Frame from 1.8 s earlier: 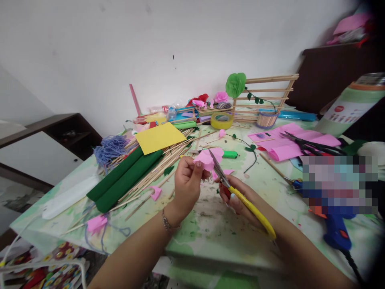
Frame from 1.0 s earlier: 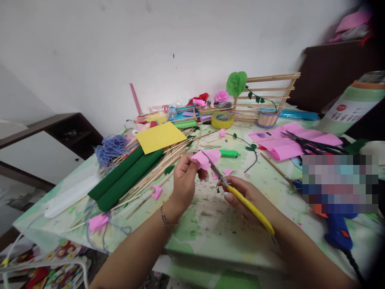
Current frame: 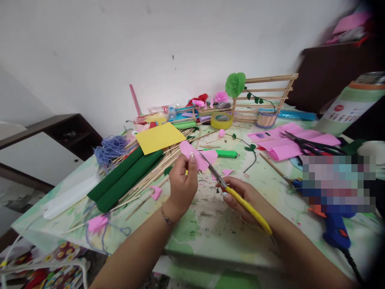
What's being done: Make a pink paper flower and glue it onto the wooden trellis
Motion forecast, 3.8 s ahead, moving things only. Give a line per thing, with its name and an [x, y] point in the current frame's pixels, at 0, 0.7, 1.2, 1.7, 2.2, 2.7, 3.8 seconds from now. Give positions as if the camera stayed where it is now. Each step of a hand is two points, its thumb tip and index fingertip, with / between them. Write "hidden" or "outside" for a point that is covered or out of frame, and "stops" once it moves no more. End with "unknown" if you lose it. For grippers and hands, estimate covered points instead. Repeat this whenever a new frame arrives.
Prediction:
scissors with yellow and red handles: [226, 186] [228, 186] [228, 186] [248, 173] [255, 176] [271, 171] [261, 172]
piece of pink crepe paper: [199, 157] [199, 156] [199, 158] [216, 179] [223, 202] [220, 173] [235, 173]
left hand: [193, 158]/[195, 170] [197, 156]/[200, 167] [200, 157]/[201, 168] [219, 176]/[213, 187] [231, 200]/[222, 204] [222, 175]/[219, 177] [240, 187]/[235, 198]
right hand: [219, 197]/[218, 191] [219, 197]/[218, 189] [219, 196]/[218, 187] [243, 171]/[231, 171] [234, 181]/[235, 168] [247, 173]/[251, 161] [237, 174]/[247, 161]

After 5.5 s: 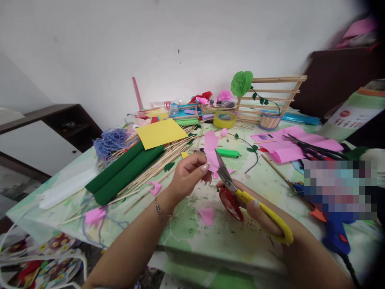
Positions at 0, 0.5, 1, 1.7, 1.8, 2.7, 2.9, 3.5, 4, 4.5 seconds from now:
scissors with yellow and red handles: [236, 191] [236, 191] [235, 191] [234, 189] [234, 188] [235, 186] [228, 190] [235, 185] [260, 170] [268, 173]
piece of pink crepe paper: [211, 153] [214, 155] [212, 155] [206, 159] [205, 164] [202, 153] [197, 152] [196, 146] [231, 172] [230, 176]
left hand: [211, 164]/[208, 170] [214, 167]/[208, 173] [211, 166]/[206, 172] [203, 165]/[202, 173] [203, 165]/[203, 173] [203, 152]/[204, 165] [191, 141]/[195, 150] [187, 144]/[188, 144] [226, 171]/[227, 172] [220, 163]/[223, 172]

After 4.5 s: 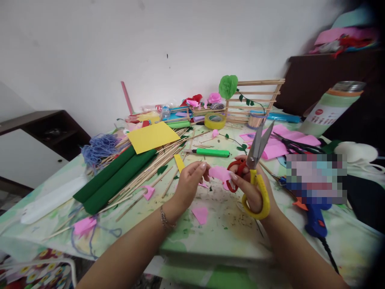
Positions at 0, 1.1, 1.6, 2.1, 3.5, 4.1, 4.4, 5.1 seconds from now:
scissors with yellow and red handles: [252, 169] [224, 185] [224, 185] hidden [225, 184] [236, 173] [242, 170] [241, 169]
piece of pink crepe paper: [220, 174] [201, 152] [203, 152] [204, 153] [206, 154] [195, 158] [200, 177] [206, 171]
left hand: [209, 163]/[213, 171] [197, 158]/[200, 164] [198, 159]/[201, 166] [201, 159]/[204, 167] [203, 158]/[203, 166] [197, 159]/[197, 168] [192, 157]/[192, 161] [202, 171]/[201, 172]
right hand: [231, 172]/[236, 161] [227, 200]/[213, 188] [225, 196]/[215, 188] unknown

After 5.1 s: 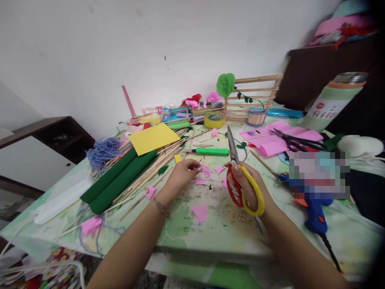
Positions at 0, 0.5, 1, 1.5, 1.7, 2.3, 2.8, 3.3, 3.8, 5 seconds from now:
scissors with yellow and red handles: [237, 167] [242, 163] hidden [246, 161] [241, 162] [242, 165] [242, 165] [229, 167] [224, 160] [229, 167]
piece of pink crepe paper: [205, 170] [220, 180] [222, 179] [209, 165] [183, 154] [178, 156] [178, 156] [178, 156] hidden hidden
left hand: [201, 170]/[201, 171] [212, 186]/[221, 186] [216, 186]/[222, 178] [205, 162]/[204, 170] [184, 155]/[183, 160] [209, 173]/[207, 173] [206, 165]/[203, 167] [211, 166]/[203, 162] [195, 155]/[193, 152] [167, 158]/[170, 157]
right hand: [231, 163]/[227, 172] [225, 172]/[223, 169] [231, 172]/[234, 161] [232, 168]/[238, 157] [240, 168]/[248, 158] [244, 171]/[248, 161] [241, 171]/[242, 161] [233, 174]/[234, 162] [226, 169]/[234, 155] [235, 173]/[238, 160]

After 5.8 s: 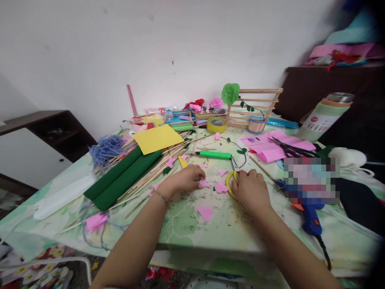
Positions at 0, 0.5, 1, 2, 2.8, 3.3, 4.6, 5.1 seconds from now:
scissors with yellow and red handles: [235, 173] [235, 183] [235, 183] [235, 183] [235, 183] [237, 177] [224, 181] [233, 206]
small pink paper petal: [205, 184] [198, 173] [210, 164] [200, 159] [214, 173] [209, 163] [199, 154] [217, 173]
left hand: [200, 186]/[204, 181] [195, 172]/[206, 168] [214, 166]/[213, 162] [205, 159]/[201, 155] [218, 168]/[219, 178] [211, 162]/[207, 165] [205, 157]/[202, 156] [224, 178]/[219, 176]
right hand: [236, 179]/[241, 176] [229, 173]/[223, 174] [213, 162]/[213, 165] [220, 141]/[223, 137] [218, 167]/[218, 171] [231, 170]/[231, 170] [223, 196]/[217, 188] [238, 233]/[223, 217]

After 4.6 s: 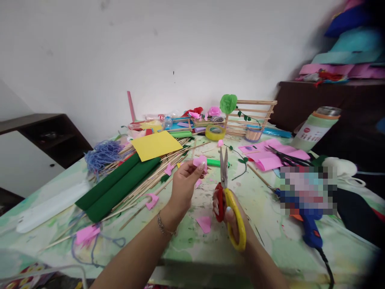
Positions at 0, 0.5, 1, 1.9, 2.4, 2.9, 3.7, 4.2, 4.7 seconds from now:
scissors with yellow and red handles: [226, 191] [238, 218] [244, 232] [245, 234] [248, 234] [247, 235] [248, 236] stops
small pink paper petal: [200, 163] [218, 183] [223, 190] [224, 193] [223, 192] [220, 192] [218, 190] [215, 189] [213, 187]
left hand: [206, 165]/[203, 165] [226, 188]/[221, 185] [230, 197]/[227, 193] [230, 198]/[229, 194] [230, 199]/[228, 194] [226, 197]/[223, 194] [221, 194]/[218, 191] [217, 191]/[216, 188] [212, 189]/[212, 187]
right hand: [225, 207]/[218, 197] [242, 246]/[224, 228] [246, 253]/[229, 232] [244, 246]/[230, 234] [244, 246]/[232, 236] [244, 246]/[233, 238] [244, 249]/[237, 241] [244, 251]/[238, 242] [243, 253]/[242, 247]

